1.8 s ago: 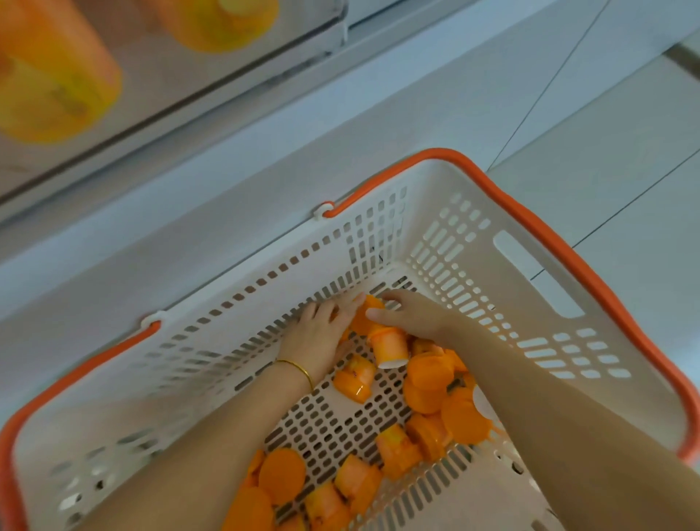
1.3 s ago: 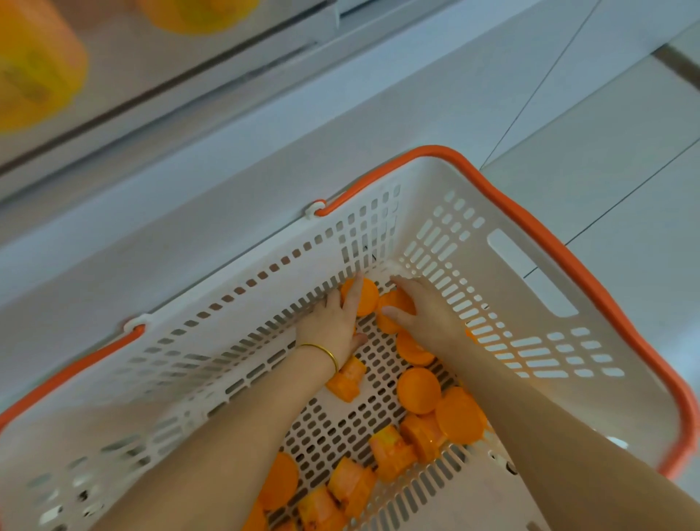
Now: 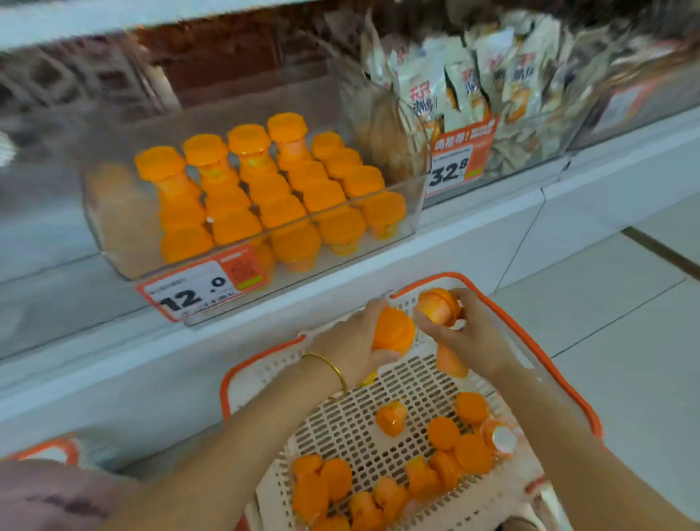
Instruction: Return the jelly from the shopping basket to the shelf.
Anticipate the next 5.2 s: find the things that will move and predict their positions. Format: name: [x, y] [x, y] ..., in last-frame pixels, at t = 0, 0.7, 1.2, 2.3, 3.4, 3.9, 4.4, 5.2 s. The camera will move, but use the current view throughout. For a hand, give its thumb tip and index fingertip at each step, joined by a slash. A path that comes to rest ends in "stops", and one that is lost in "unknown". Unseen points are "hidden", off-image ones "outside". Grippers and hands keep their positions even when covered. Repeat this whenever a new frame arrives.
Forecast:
orange jelly cups: [392, 332] [208, 155] [220, 171] [210, 173] stops
orange jelly cups: [440, 312] [250, 125] [246, 151] [288, 139] hidden hidden hidden hidden
orange jelly cups: [336, 478] hidden hidden hidden [335, 475] [342, 479] [343, 473] [340, 436]
orange jelly cups: [390, 417] [390, 417] [390, 417] [390, 417] [381, 418] [388, 432] [372, 428] [369, 422]
left hand: [399, 349]/[389, 295] [211, 178]/[203, 119] [224, 185]/[209, 139] [189, 206]/[182, 151] [340, 492]/[333, 445] [344, 500]/[338, 451] [348, 492]/[336, 457] [344, 450]/[326, 413]
right hand: [418, 318]/[440, 295] [257, 168]/[261, 111] [252, 165]/[258, 131] [293, 159]/[296, 128] [398, 423]/[366, 397] [397, 445]/[386, 421] [397, 450]/[382, 433] [390, 457]/[401, 422]

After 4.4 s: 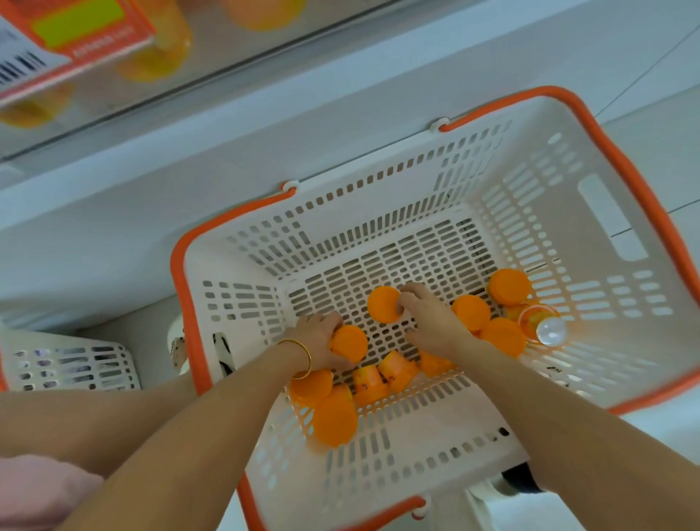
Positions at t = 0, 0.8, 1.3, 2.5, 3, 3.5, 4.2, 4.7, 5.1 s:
orange jelly cups: [348, 344] [347, 309] [349, 310] hidden outside outside outside outside outside
orange jelly cups: [385, 304] [383, 300] [381, 295] hidden outside outside outside outside outside
left hand: [354, 366]/[341, 329] [351, 326]/[330, 284] [351, 329]/[340, 280] unknown
right hand: [412, 329]/[397, 310] [405, 340]/[421, 300] [387, 315]/[381, 263] unknown

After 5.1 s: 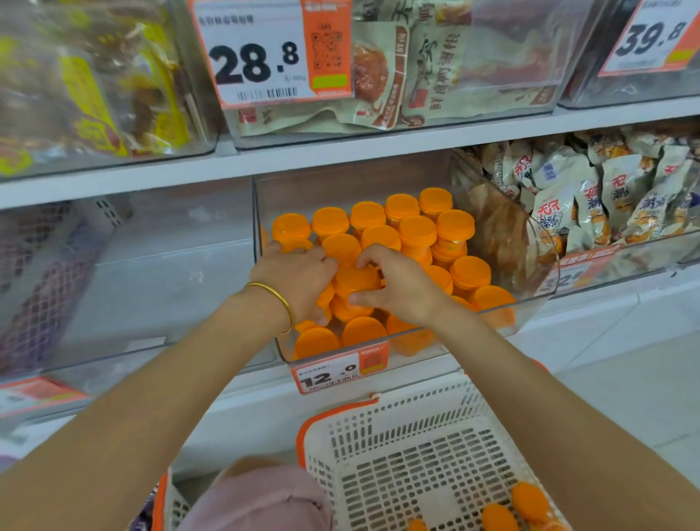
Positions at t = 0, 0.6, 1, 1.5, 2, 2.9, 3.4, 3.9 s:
orange jelly cups: [323, 296] [315, 284] [298, 283] stops
orange jelly cups: outside outside outside outside [390, 524] [386, 494] [388, 491] [384, 500]
orange jelly cups: outside outside outside outside [431, 518] outside outside [444, 517]
left hand: [330, 317]/[330, 270] [330, 292]/[332, 252] [436, 484]/[438, 457] outside outside/[385, 500] outside/[375, 470] [392, 489]/[381, 478] [387, 511]/[386, 468]
right hand: [347, 297]/[352, 261] [391, 280]/[385, 256] [455, 471]/[452, 467] outside outside/[422, 494] [430, 529]/[443, 517] outside outside/[452, 492]

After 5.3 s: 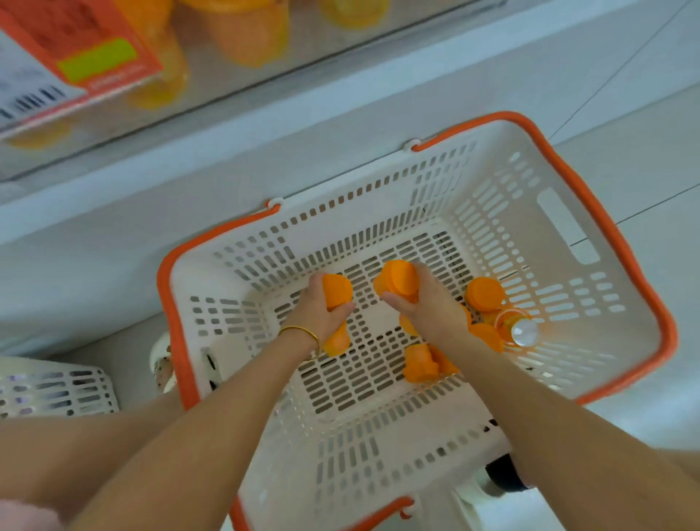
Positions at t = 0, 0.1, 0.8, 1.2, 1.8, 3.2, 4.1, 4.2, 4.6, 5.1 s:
orange jelly cups: [336, 301] [341, 286] outside outside outside outside outside outside hidden hidden
orange jelly cups: [398, 282] [413, 265] hidden hidden outside hidden outside outside outside outside
left hand: [355, 300]/[327, 270] [361, 291]/[333, 255] unknown
right hand: [381, 290]/[411, 258] [393, 272]/[427, 242] unknown

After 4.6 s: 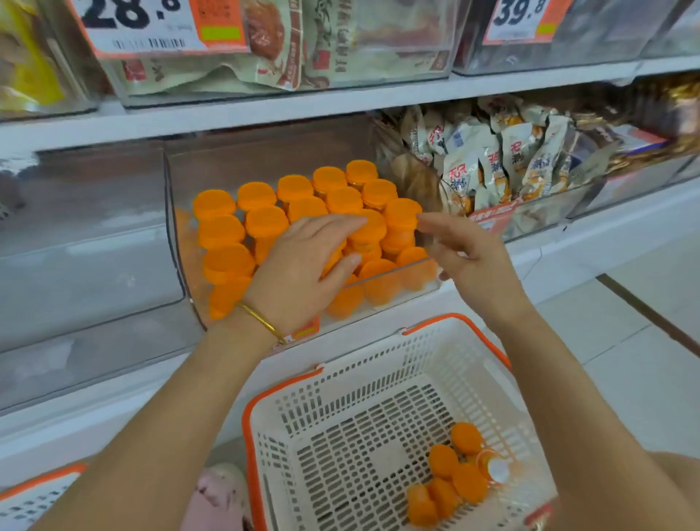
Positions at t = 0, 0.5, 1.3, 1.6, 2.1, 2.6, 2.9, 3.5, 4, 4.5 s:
orange jelly cups: [421, 505] [421, 505] [420, 508] [361, 469] [333, 463] [347, 434] [347, 434] [382, 392] [350, 222] [350, 265]
orange jelly cups: [470, 482] [470, 482] [461, 481] [433, 463] [409, 467] [405, 437] [380, 455] [428, 392] [434, 219] [391, 249]
left hand: [362, 251]/[368, 214] [433, 477]/[422, 435] [434, 502]/[429, 490] [365, 462]/[361, 463] [329, 450]/[321, 435] [359, 447]/[333, 412] [356, 444]/[332, 416] [395, 407]/[373, 366] [367, 247]/[342, 188] [363, 278]/[347, 236]
right hand: [437, 246]/[417, 217] [471, 461]/[468, 450] [454, 482]/[466, 474] [409, 447]/[418, 450] [400, 462]/[405, 449] [399, 454]/[405, 419] [376, 482]/[372, 427] [416, 400]/[425, 372] [417, 253]/[415, 187] [378, 266]/[387, 236]

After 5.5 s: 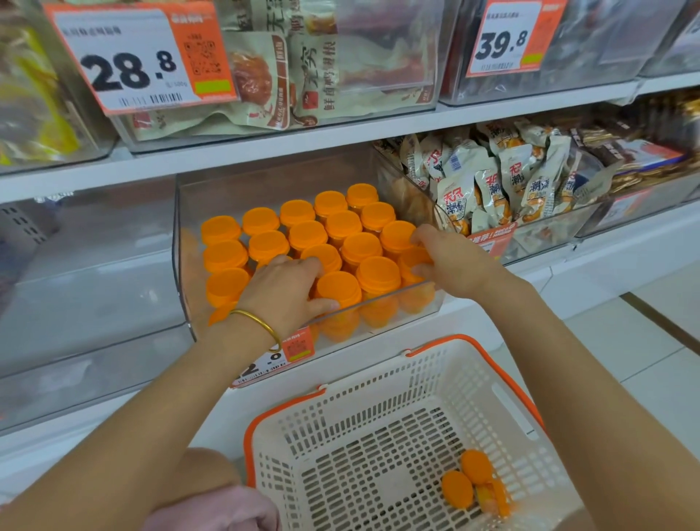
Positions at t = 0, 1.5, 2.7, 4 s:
orange jelly cups: [476, 466] [476, 466] [458, 471] [385, 352]
orange jelly cups: [457, 489] [457, 489] hidden [328, 390]
left hand: [340, 300]/[321, 276] [435, 389]/[437, 370] [435, 486]/[446, 435] [362, 364]/[369, 317]
right hand: [411, 265]/[412, 237] [486, 346]/[466, 336] [453, 500]/[470, 489] [381, 382]/[372, 338]

